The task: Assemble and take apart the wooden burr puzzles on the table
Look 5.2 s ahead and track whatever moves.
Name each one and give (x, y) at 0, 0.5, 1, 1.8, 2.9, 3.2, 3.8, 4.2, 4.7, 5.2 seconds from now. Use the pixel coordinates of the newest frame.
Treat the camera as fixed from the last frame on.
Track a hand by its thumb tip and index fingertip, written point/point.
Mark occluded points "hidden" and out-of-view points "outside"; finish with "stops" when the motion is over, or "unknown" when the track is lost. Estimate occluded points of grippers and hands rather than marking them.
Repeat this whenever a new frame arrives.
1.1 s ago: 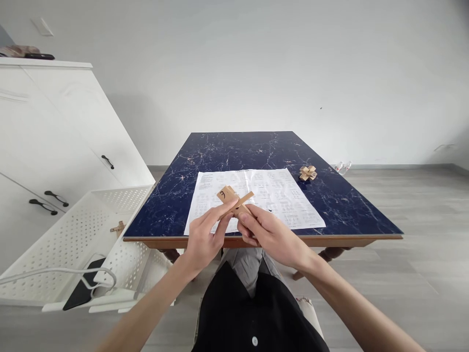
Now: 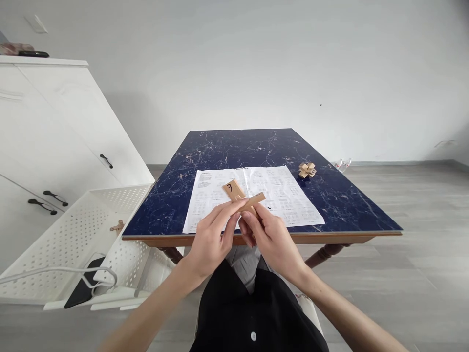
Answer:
flat wooden slat puzzle: (242, 199) (223, 197) (208, 198) (219, 197) (224, 209) (225, 211) (228, 212) (256, 204) (321, 180) (312, 178)
left hand: (238, 217)/(250, 203) (218, 209)/(224, 197) (206, 206)/(210, 198) (212, 212)/(225, 203) (200, 203)/(228, 191) (199, 196)/(231, 194) (206, 194)/(240, 200) (205, 180)/(221, 183) (204, 193)/(203, 192) (205, 194)/(205, 195)
right hand: (244, 212)/(248, 230) (222, 208)/(223, 219) (232, 198)/(235, 196) (238, 201)/(241, 208) (221, 219)/(229, 241) (219, 225)/(227, 245) (222, 223)/(227, 243) (261, 210)/(259, 230) (311, 176)/(315, 187) (299, 187)/(301, 196)

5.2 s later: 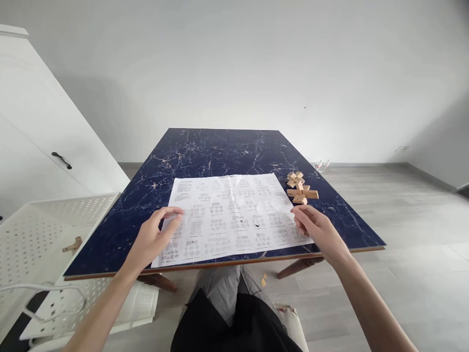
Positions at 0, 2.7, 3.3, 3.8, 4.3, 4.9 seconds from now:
right hand: (292, 208)/(293, 216) (286, 198)/(300, 192) (290, 199)/(300, 196) (274, 201)/(276, 201) (270, 202)/(270, 207) (260, 190)/(261, 186)

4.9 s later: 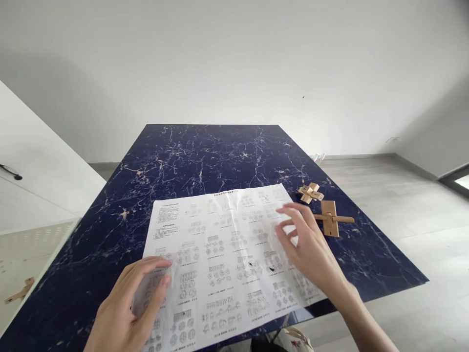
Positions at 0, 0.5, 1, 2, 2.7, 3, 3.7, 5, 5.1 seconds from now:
pale wooden block burr puzzle: (310, 193) (317, 192) (260, 178) (213, 209) (216, 214) (217, 213) (222, 208) (222, 216) (223, 216)
left hand: (170, 278)/(167, 265) (189, 278)/(190, 260) (215, 211)/(216, 215) (223, 224)/(220, 201) (226, 230)/(225, 215) (223, 225)/(223, 205) (220, 211)/(230, 203) (227, 232)/(222, 205) (227, 231)/(222, 206)
right hand: (278, 224)/(275, 213) (282, 195)/(294, 180) (259, 194)/(265, 186) (227, 221)/(226, 210) (227, 224)/(226, 223) (226, 221)/(225, 221) (231, 224)/(231, 220) (230, 220)/(247, 232) (230, 219)/(247, 232)

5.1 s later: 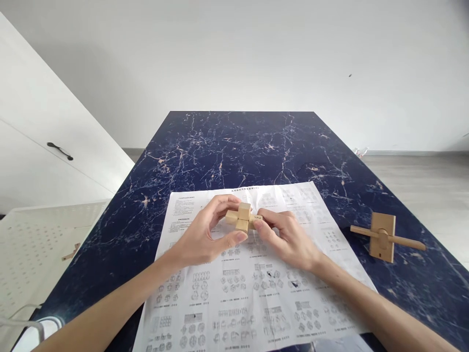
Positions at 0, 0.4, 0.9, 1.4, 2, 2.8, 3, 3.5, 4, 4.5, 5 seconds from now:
pale wooden block burr puzzle: (243, 218) (242, 217) (244, 222) (244, 220) (246, 219) (244, 214) (245, 215) (245, 215) (248, 220) (250, 230) (251, 236)
left hand: (247, 235)/(242, 204) (244, 225)/(244, 204) (247, 227)/(248, 211) (249, 236)/(246, 207) (250, 244)/(252, 202) (247, 238)/(249, 197) (249, 237)/(255, 201) (245, 237)/(248, 195) (254, 246)/(246, 194) (261, 269)/(254, 204) (261, 279)/(261, 215)
right hand: (251, 221)/(269, 237) (250, 226)/(269, 237) (252, 232)/(270, 239) (252, 222)/(269, 237) (251, 215)/(276, 236) (252, 212)/(267, 235) (253, 208)/(264, 234) (255, 208)/(266, 235) (253, 214)/(256, 246) (255, 232)/(250, 243) (258, 246)/(250, 251)

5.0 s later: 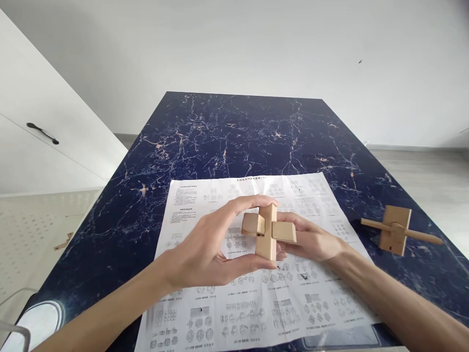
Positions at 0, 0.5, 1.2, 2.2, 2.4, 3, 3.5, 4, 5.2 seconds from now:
pale wooden block burr puzzle: (267, 229) (268, 226) (265, 231) (269, 231) (269, 233) (265, 226) (264, 221) (266, 216) (252, 208)
notched pale wooden bar: hidden hidden hidden hidden hidden hidden hidden (224, 177) (213, 184)
left hand: (281, 276)/(285, 205) (282, 269)/(285, 202) (279, 274)/(283, 206) (286, 279)/(283, 209) (285, 283)/(286, 216) (279, 273)/(276, 213) (276, 263)/(270, 209) (234, 192)/(214, 156) (261, 235)/(258, 198)
right hand: (273, 239)/(265, 245) (268, 229)/(262, 232) (270, 235)/(273, 250) (276, 240)/(258, 250) (275, 240)/(258, 252) (265, 230)/(260, 243) (266, 228)/(252, 239) (268, 222)/(265, 233) (261, 213)/(253, 207)

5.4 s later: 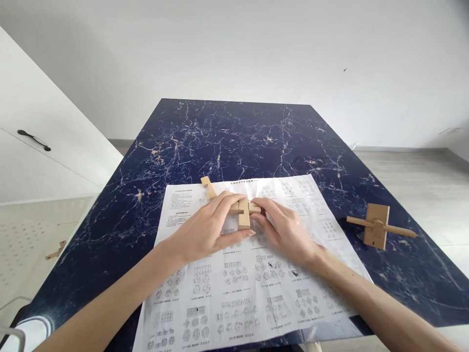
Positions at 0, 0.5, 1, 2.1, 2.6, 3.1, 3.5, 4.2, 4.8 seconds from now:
pale wooden block burr puzzle: (244, 211) (240, 215) (237, 216) (236, 216) (238, 222) (219, 264) (229, 190) (211, 195) (173, 203)
notched pale wooden bar: hidden hidden hidden hidden hidden (221, 225) (197, 200) hidden hidden
left hand: (254, 236)/(251, 202) (248, 236)/(247, 206) (248, 237)/(241, 213) (242, 220)/(231, 224) (233, 205)/(219, 226) (225, 195)/(209, 237) (197, 176)/(184, 209) (226, 203)/(218, 180) (185, 203)/(174, 189)
right hand: (254, 214)/(247, 208) (249, 217)/(242, 213) (248, 219)/(241, 216) (245, 220)/(239, 218) (242, 230)/(234, 221) (241, 257)/(219, 255) (232, 194)/(234, 191) (276, 255)/(267, 247) (284, 267)/(273, 257)

